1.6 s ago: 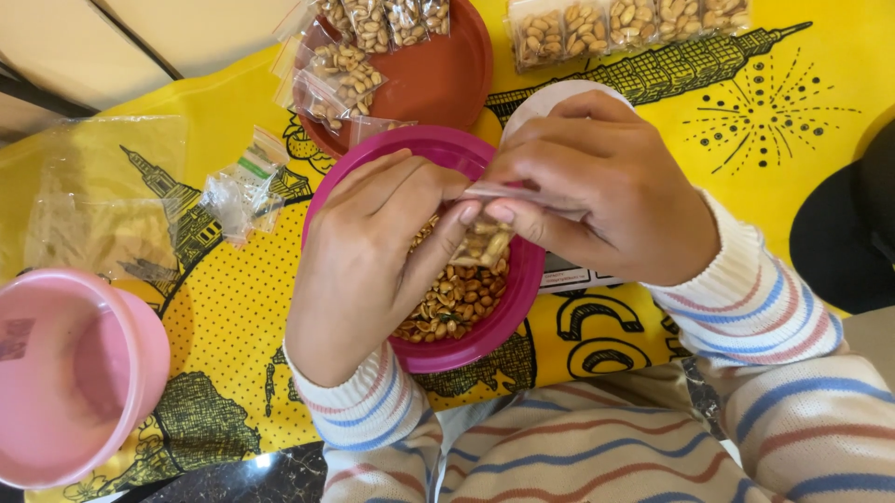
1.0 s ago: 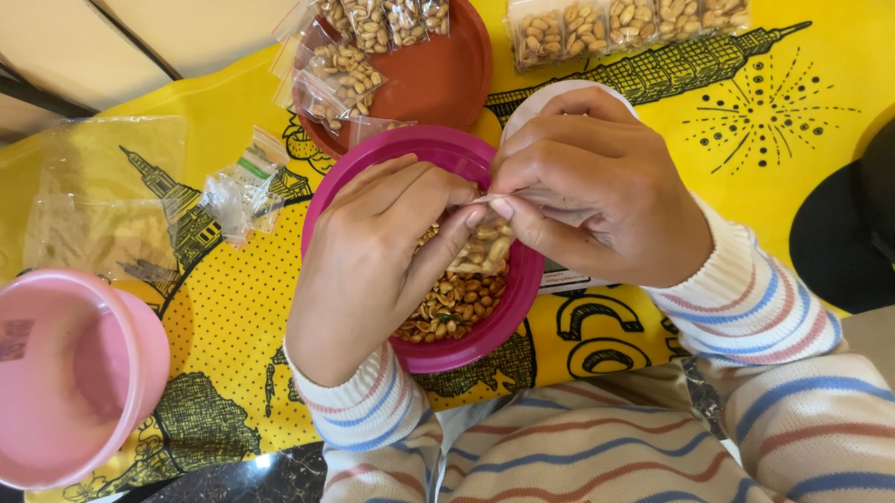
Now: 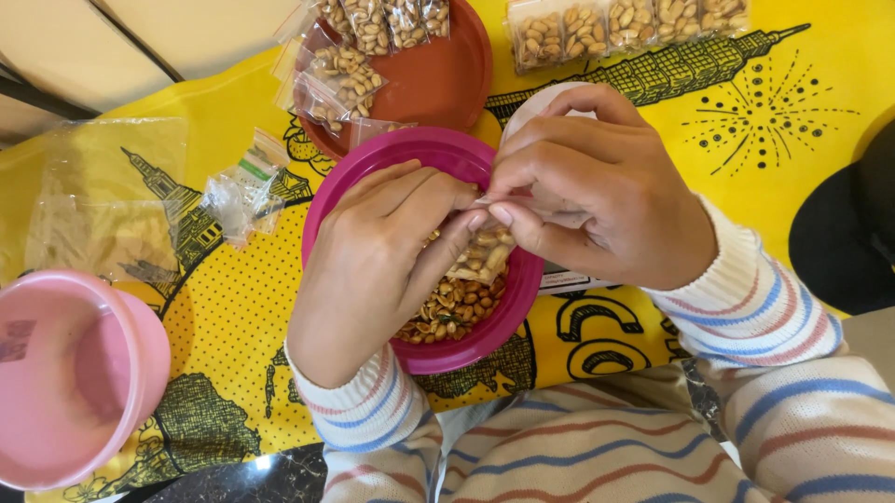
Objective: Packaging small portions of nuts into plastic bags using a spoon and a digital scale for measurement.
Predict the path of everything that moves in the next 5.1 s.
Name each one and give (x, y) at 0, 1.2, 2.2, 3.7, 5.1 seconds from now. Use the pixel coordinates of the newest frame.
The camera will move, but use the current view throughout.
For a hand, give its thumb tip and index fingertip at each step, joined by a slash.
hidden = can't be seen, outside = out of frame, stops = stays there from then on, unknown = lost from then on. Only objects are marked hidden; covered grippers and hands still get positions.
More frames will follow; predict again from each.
small clear zip bag full of peanuts: (488, 245) (492, 242) (487, 157) (483, 203) (492, 180)
left hand: (485, 210)/(468, 216) (485, 214)/(474, 211) (473, 202)/(421, 109) (477, 199)/(453, 156) (482, 205)/(454, 115)
right hand: (491, 200)/(502, 200) (490, 211)/(497, 182) (522, 152)/(514, 124) (500, 214)/(498, 144) (519, 195)/(502, 136)

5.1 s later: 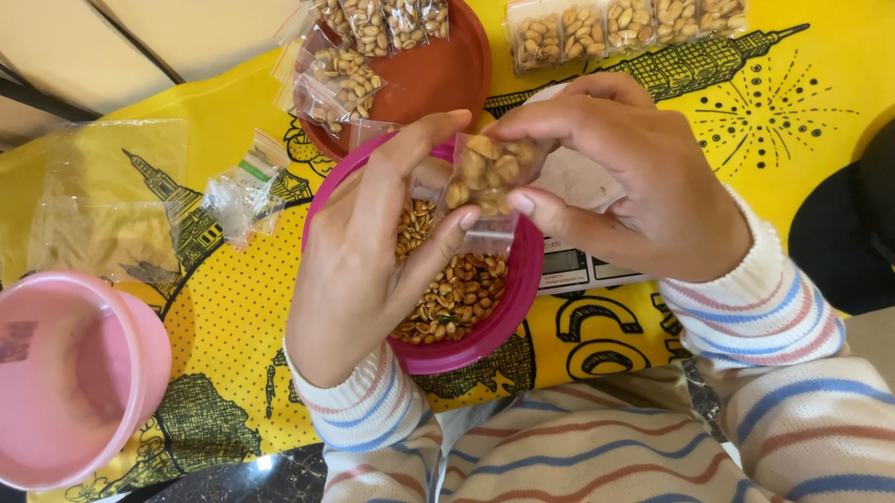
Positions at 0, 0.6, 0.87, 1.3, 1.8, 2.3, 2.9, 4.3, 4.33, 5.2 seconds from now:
small clear zip bag full of peanuts: (489, 182) (481, 196) (480, 196) (479, 197) (466, 169) (468, 165) (489, 191) (496, 204) (496, 204) (482, 204)
left hand: (480, 206)/(451, 117) (472, 206)/(469, 156) (495, 223)/(474, 174) (483, 220)/(473, 183) (450, 177)/(404, 109) (468, 197)/(411, 106) (473, 203)/(458, 172) (481, 207)/(474, 183) (482, 208)/(476, 184) (489, 220)/(477, 187)
right hand: (516, 196)/(499, 137) (513, 175)/(518, 156) (513, 177)/(511, 163) (507, 201)/(497, 161) (517, 189)/(496, 142) (500, 186)/(511, 169) (515, 160)/(509, 150) (510, 178)/(508, 172) (509, 180)/(511, 174) (507, 192)/(500, 184)

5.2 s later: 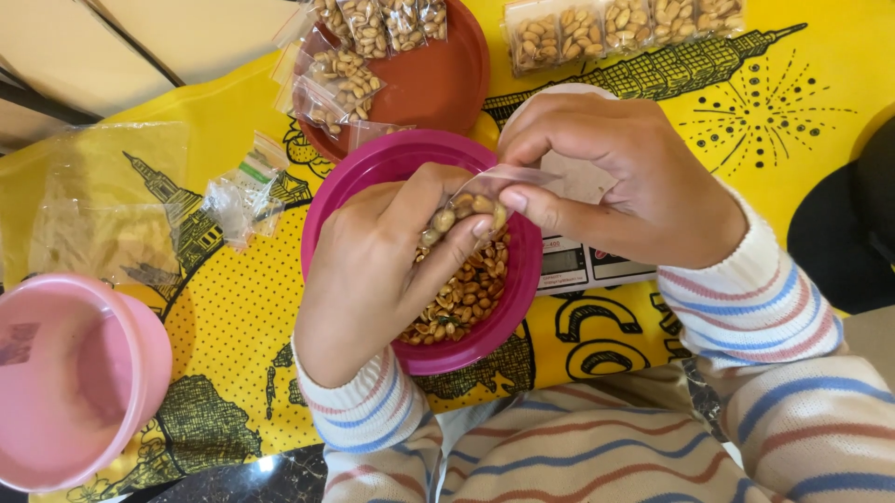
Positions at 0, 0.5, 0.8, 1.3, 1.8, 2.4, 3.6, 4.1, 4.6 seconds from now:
small clear zip bag full of peanuts: (478, 205) (478, 203) (474, 202) (475, 199) (470, 195) (490, 167) (596, 21) (584, 29) (578, 32)
left hand: (486, 221)/(474, 189) (483, 219)/(468, 188) (481, 216)/(466, 186) (485, 219)/(466, 184) (484, 214)/(465, 183) (479, 223)/(452, 153) (412, 198)/(361, 109) (396, 198)/(346, 114) (373, 195)/(334, 127)
right hand: (502, 194)/(496, 186) (508, 195)/(514, 191) (507, 195)/(513, 187) (510, 195)/(515, 188) (510, 189)/(504, 184) (529, 155)/(530, 155) (616, 6)/(622, 4) (602, 10)/(625, 26) unknown

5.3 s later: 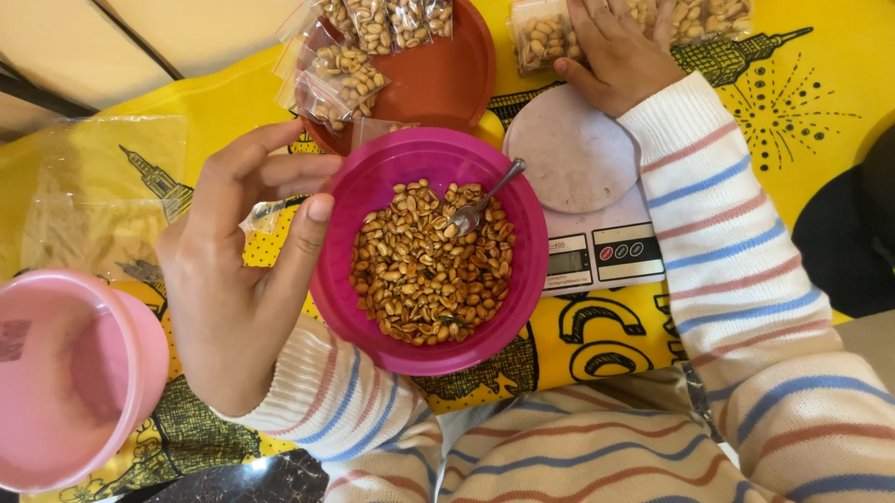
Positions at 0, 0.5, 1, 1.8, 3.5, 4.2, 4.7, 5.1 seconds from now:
small clear zip bag partly filled with peanuts: (343, 74) (343, 74) (349, 73) (439, 54) (578, 158) stops
left hand: (327, 190)/(291, 136) (325, 213)/(301, 155) (330, 228)/(320, 179) (334, 226)/(325, 179) (344, 221)/(331, 175) stops
right hand: (557, 56)/outside (493, 67)/(481, 50) (396, 117)/(363, 118) (463, 74)/(464, 59) (693, 76)/(677, 85) unknown

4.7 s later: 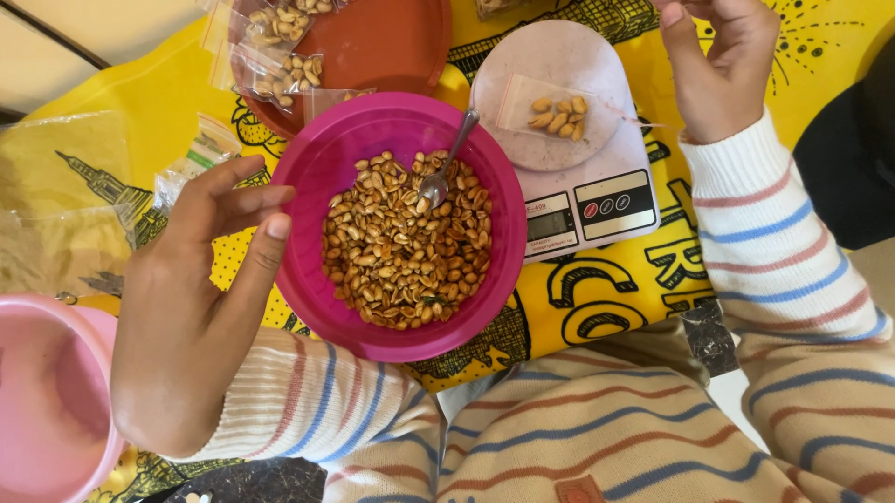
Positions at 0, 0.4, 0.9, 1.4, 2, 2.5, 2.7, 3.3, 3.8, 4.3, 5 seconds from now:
small clear zip bag partly filled with peanuts: (545, 112) (545, 112) (545, 111) (557, 102) (475, 171) (416, 186) (429, 220) (396, 138) (384, 180) (423, 204) (433, 221)
left hand: (281, 221)/(260, 167) (281, 221)/(259, 166) (283, 220)/(261, 167) (300, 218)/(284, 162) (446, 239)/(423, 196) (411, 210)/(405, 203) (416, 212)/(410, 209) (445, 213)/(427, 198) (423, 195)/(415, 211) (427, 204)/(409, 234) (427, 205)/(407, 237)

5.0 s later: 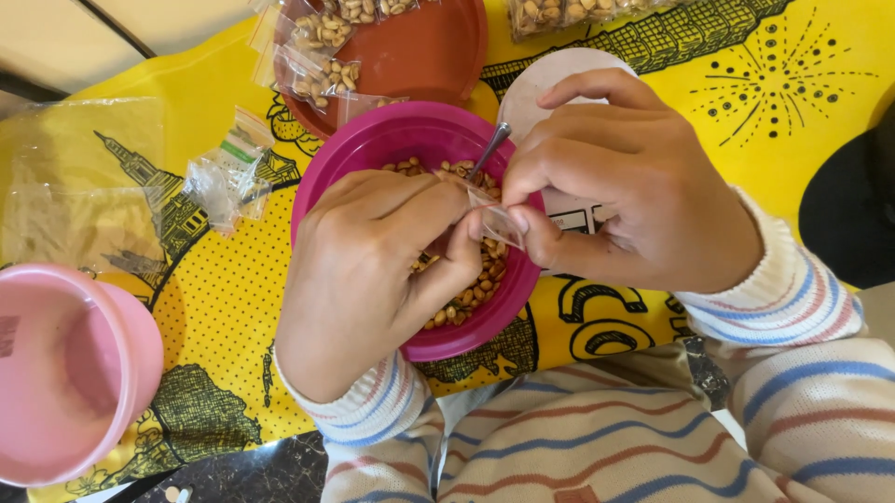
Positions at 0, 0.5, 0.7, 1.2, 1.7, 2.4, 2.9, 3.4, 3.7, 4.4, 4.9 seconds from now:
small clear zip bag partly filled with peanuts: (492, 218) (480, 221) (487, 251) (486, 251) (470, 206) (428, 184) (418, 185) stops
small metal spoon: (482, 161) (482, 161) (482, 161) (482, 161) (482, 161) (482, 161) (474, 176) (467, 185) (466, 191) (465, 166) (459, 167)
left hand: (474, 207)/(451, 235) (468, 218)/(448, 246) (473, 228)/(449, 253) (479, 235)/(455, 253) (493, 239)/(487, 155) (452, 214)/(433, 151) (438, 214)/(418, 144) stops
right hand: (500, 206)/(517, 212) (498, 237)/(496, 237) (514, 269)/(504, 254) (503, 271)/(508, 263) (502, 229)/(499, 212) (510, 144)/(496, 118) (488, 149)/(497, 145) (464, 154)/(463, 156) (462, 156)/(466, 160) (457, 145)/(459, 157) (458, 136)/(456, 150)

